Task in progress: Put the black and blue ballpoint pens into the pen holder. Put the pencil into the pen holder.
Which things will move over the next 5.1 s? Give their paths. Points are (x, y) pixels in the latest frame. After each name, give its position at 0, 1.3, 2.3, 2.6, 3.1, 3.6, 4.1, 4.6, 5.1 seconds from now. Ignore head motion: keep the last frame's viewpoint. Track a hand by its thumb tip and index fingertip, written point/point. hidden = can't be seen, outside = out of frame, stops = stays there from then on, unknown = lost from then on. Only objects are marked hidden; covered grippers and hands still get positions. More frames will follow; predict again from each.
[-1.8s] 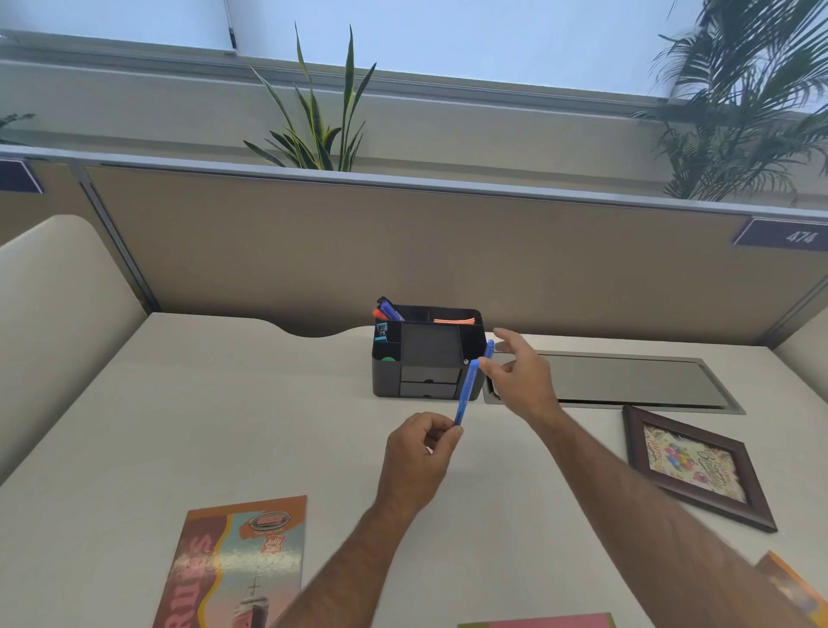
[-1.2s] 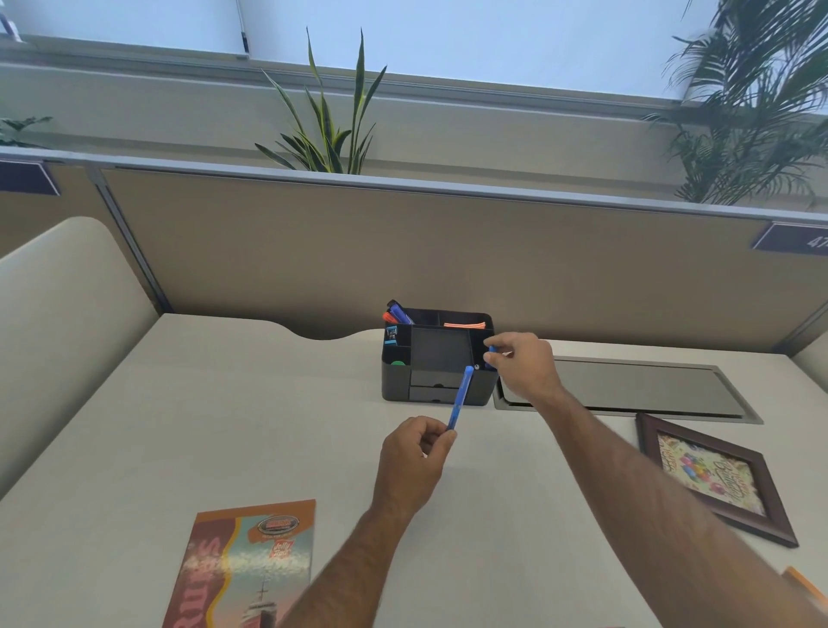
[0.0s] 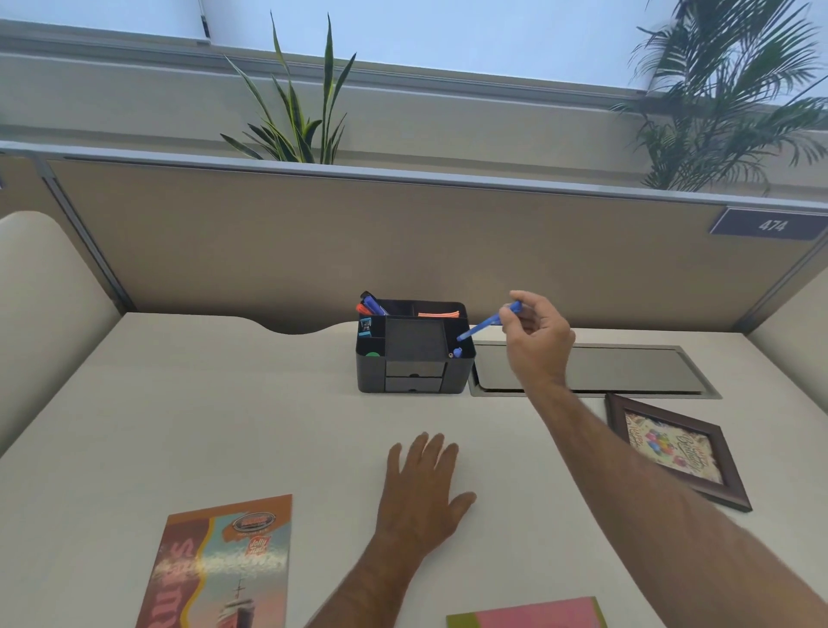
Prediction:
blue ballpoint pen: (489, 321) (471, 354) stops
black pencil: hidden outside outside (467, 493) (449, 380) (459, 329) hidden hidden hidden
left hand: (470, 496)/(449, 464) (440, 524)/(413, 470) (437, 543)/(406, 493) (488, 507)/(468, 470) (456, 378)/(454, 368) (459, 312)/(456, 305) (459, 346)/(461, 343) (482, 369)/(453, 337) (427, 492)/(397, 465)
right hand: (508, 311)/(511, 296) outside/(481, 617) (500, 569)/(494, 561) (494, 473)/(494, 474) (487, 459)/(494, 448) (484, 492)/(490, 468) (484, 492)/(488, 467) (483, 491)/(488, 467) (470, 492)/(491, 446)

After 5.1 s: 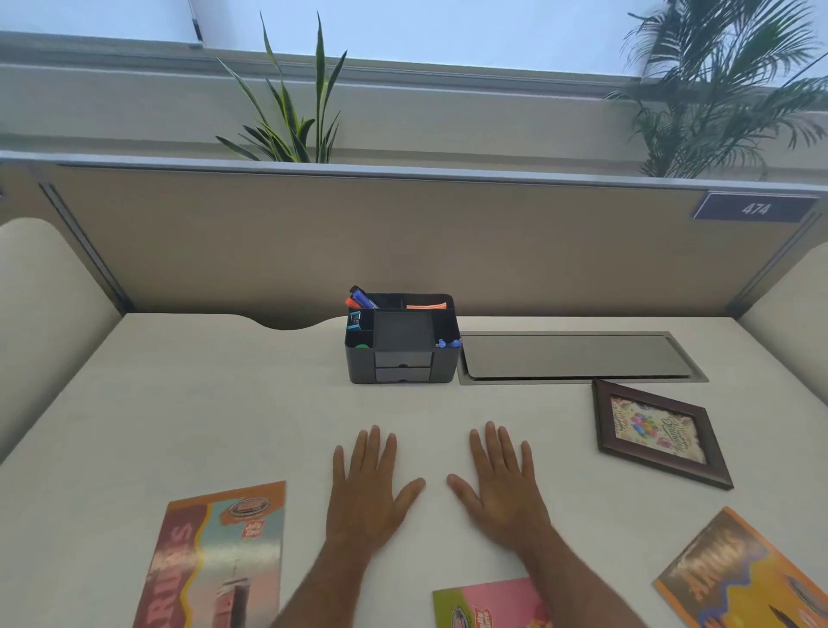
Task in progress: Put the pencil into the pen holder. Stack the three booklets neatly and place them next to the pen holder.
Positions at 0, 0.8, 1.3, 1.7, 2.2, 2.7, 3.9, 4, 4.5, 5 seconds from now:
pink and yellow booklet: (492, 607) (492, 607) (520, 627) (522, 615) (523, 532) (479, 531) (435, 518) (435, 518) (423, 518) (427, 509)
maroon and blue booklet: (213, 559) (213, 559) (225, 552) (320, 553) (355, 561) (392, 548) (435, 463) (435, 463) (417, 449) (420, 436)
orange booklet: (741, 579) (741, 579) (741, 579) (741, 579) (741, 579) (741, 579) (738, 591) (718, 580) (639, 548) (482, 515)
left hand: (415, 476)/(388, 452) (375, 545)/(340, 521) (313, 575)/(265, 556) (381, 595)/(356, 544) (363, 608)/(277, 577) (388, 596)/(374, 562) (420, 583)/(408, 550) (425, 588)/(408, 548) (405, 569)/(395, 547) (405, 548)/(413, 544)
right hand: (456, 475)/(477, 432) (479, 627)/(477, 547) outside/(490, 585) outside/(522, 601) (570, 560)/(557, 536) (534, 578)/(520, 547) (644, 564)/(734, 569) (629, 569)/(706, 558) (622, 601)/(624, 504) outside/(498, 546)

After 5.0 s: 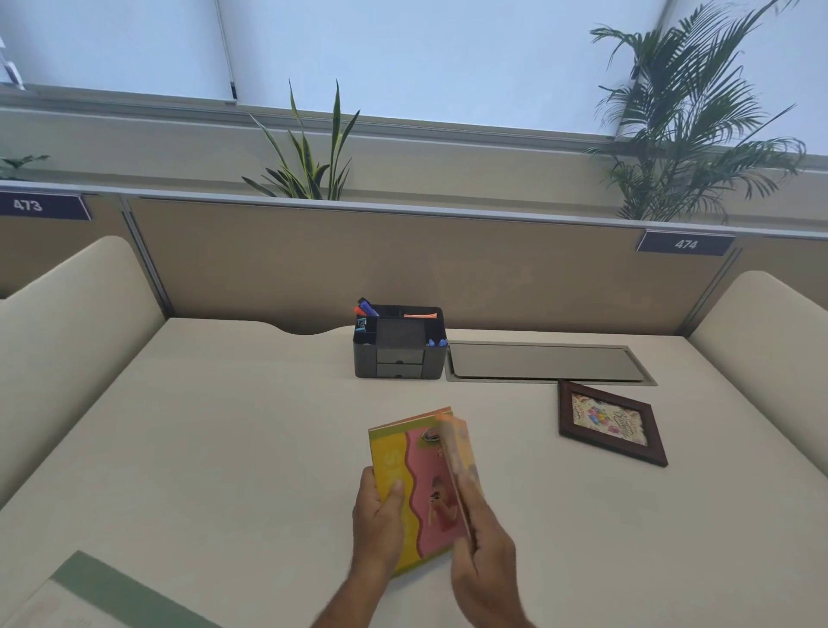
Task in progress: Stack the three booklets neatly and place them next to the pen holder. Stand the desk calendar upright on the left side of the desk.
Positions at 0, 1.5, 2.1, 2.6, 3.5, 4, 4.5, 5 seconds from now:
pink and yellow booklet: (417, 489) (444, 476) (416, 439) hidden hidden hidden hidden hidden
maroon and blue booklet: (411, 417) (445, 471) (416, 435) hidden hidden hidden hidden hidden
orange booklet: (459, 473) (442, 511) (411, 482) (311, 366) (304, 353) (303, 354) (304, 361) (304, 361)
left hand: (396, 479)/(403, 475) (403, 532)/(402, 492) (354, 527)/(373, 486) (271, 413)/(273, 384) (275, 368)/(271, 366) (268, 376)/(263, 369) (260, 423)/(248, 411) (160, 465)/(145, 468)
right hand: (471, 533)/(463, 466) (467, 543)/(465, 493) (451, 524)/(440, 477) (348, 409)/(346, 386) (329, 379)/(331, 377) (335, 375)/(350, 374) (347, 428)/(361, 421) (286, 545)/(308, 538)

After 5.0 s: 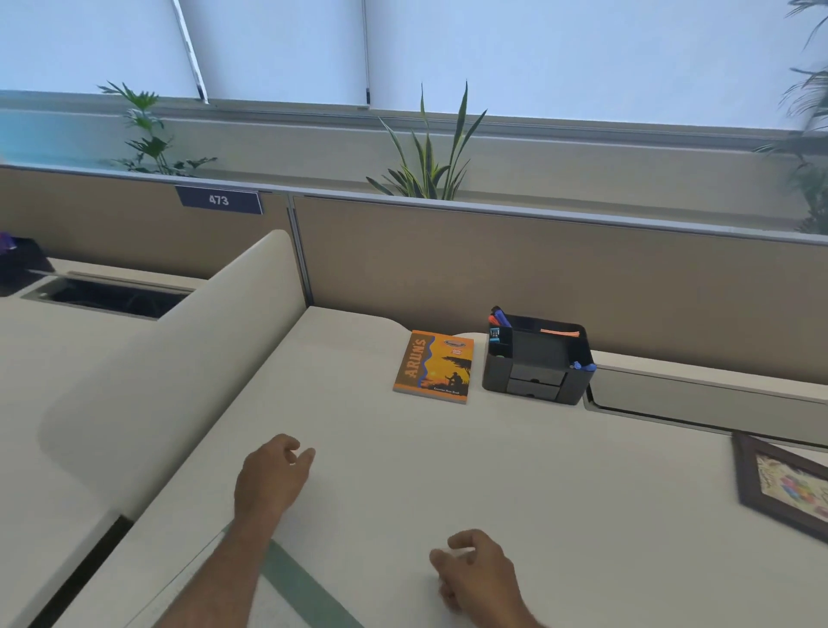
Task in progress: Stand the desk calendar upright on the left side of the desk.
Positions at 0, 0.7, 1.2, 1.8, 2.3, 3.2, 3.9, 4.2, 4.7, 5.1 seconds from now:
spiral desk calendar: (265, 598) (288, 622) (396, 585) (451, 523) (481, 517) (544, 564) (523, 483) (502, 464) (496, 470) (474, 458)
left hand: (311, 449)/(298, 448) (288, 516)/(258, 521) (357, 483)/(347, 480) (371, 493)/(377, 481) (397, 468)/(400, 513) (536, 505)/(520, 494) (462, 432)/(454, 430) (452, 433)/(438, 440) (454, 474)/(435, 457) (403, 483)/(403, 473)
right hand: (428, 562)/(446, 558) outside (492, 580)/(496, 546) (557, 514)/(529, 497) (569, 483)/(561, 451) (553, 469)/(523, 422) (616, 453)/(596, 435) (562, 478)/(564, 465) (556, 502)/(554, 474) (536, 493)/(538, 483)

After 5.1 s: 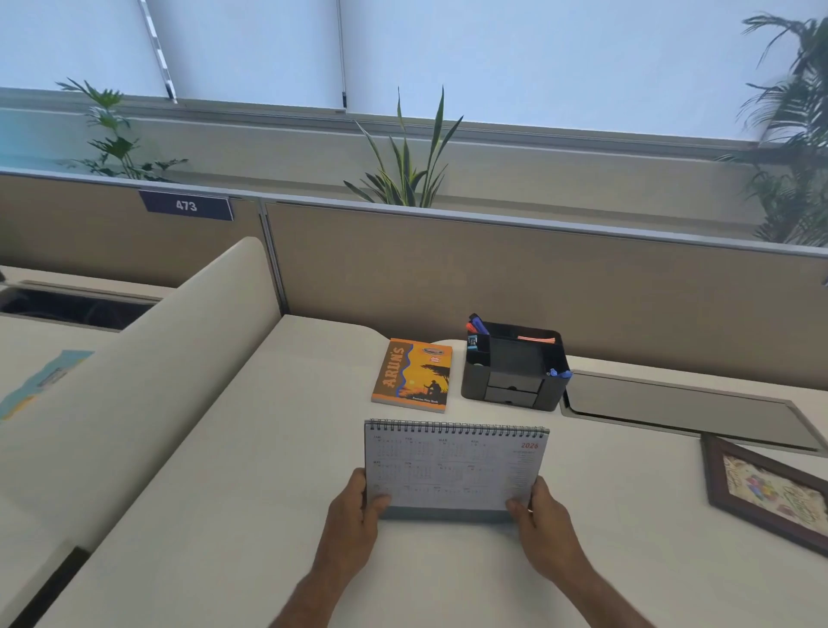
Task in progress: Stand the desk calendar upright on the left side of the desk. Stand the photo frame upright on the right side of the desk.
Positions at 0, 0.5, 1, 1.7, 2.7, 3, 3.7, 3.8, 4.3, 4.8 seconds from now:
spiral desk calendar: (453, 470) (341, 369) (311, 336) (305, 338) (291, 343) stops
dark wooden photo frame: (774, 495) (774, 495) (774, 495) (774, 495) (774, 495) (774, 495) (774, 495) (774, 495) (796, 503) (772, 519)
left hand: (381, 498)/(380, 488) (279, 401)/(274, 396) (261, 366)/(255, 361) (262, 370)/(255, 359) (447, 500)/(434, 477) (597, 529)/(572, 489) (782, 518)/(711, 471) (790, 524)/(715, 473) (826, 559)/(734, 524) (722, 506)/(703, 472)
right hand: (515, 503)/(516, 493) (398, 386)/(402, 370) (361, 348)/(364, 338) (356, 351)/(363, 338) (540, 534)/(548, 511) (713, 590)/(731, 564) outside outside outside outside

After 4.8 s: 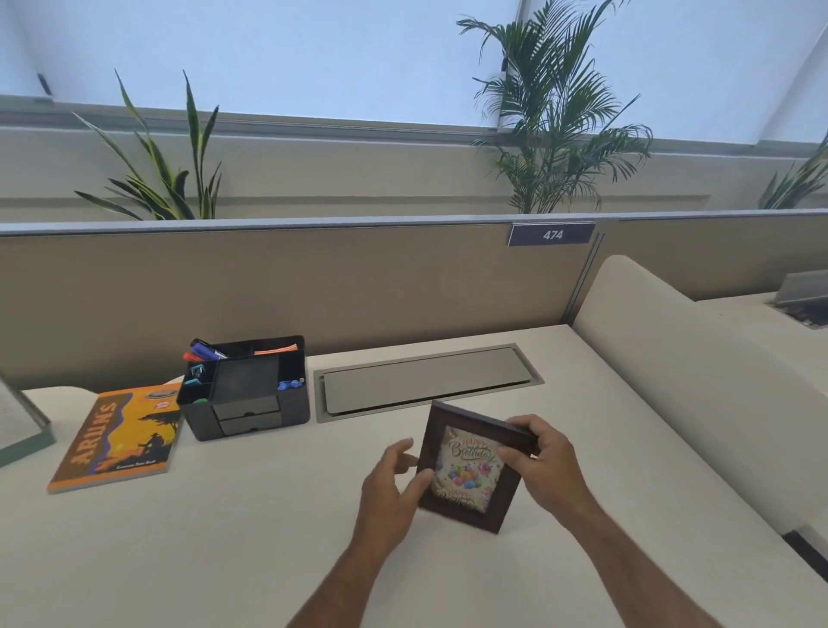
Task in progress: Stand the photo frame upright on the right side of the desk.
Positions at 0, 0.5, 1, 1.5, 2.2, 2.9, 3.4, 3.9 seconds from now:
dark wooden photo frame: (471, 467) (468, 488) (463, 501) (462, 499) (504, 440) (585, 338) stops
left hand: (429, 475)/(415, 446) (439, 502)/(436, 480) (441, 532)/(442, 495) (439, 534)/(435, 495) (489, 461)/(469, 429) (539, 478)/(511, 446) stops
right hand: (500, 453)/(503, 434) (478, 494)/(483, 475) (472, 509)/(470, 483) (478, 522)/(480, 487) (531, 463)/(538, 450) (597, 358)/(607, 347) stops

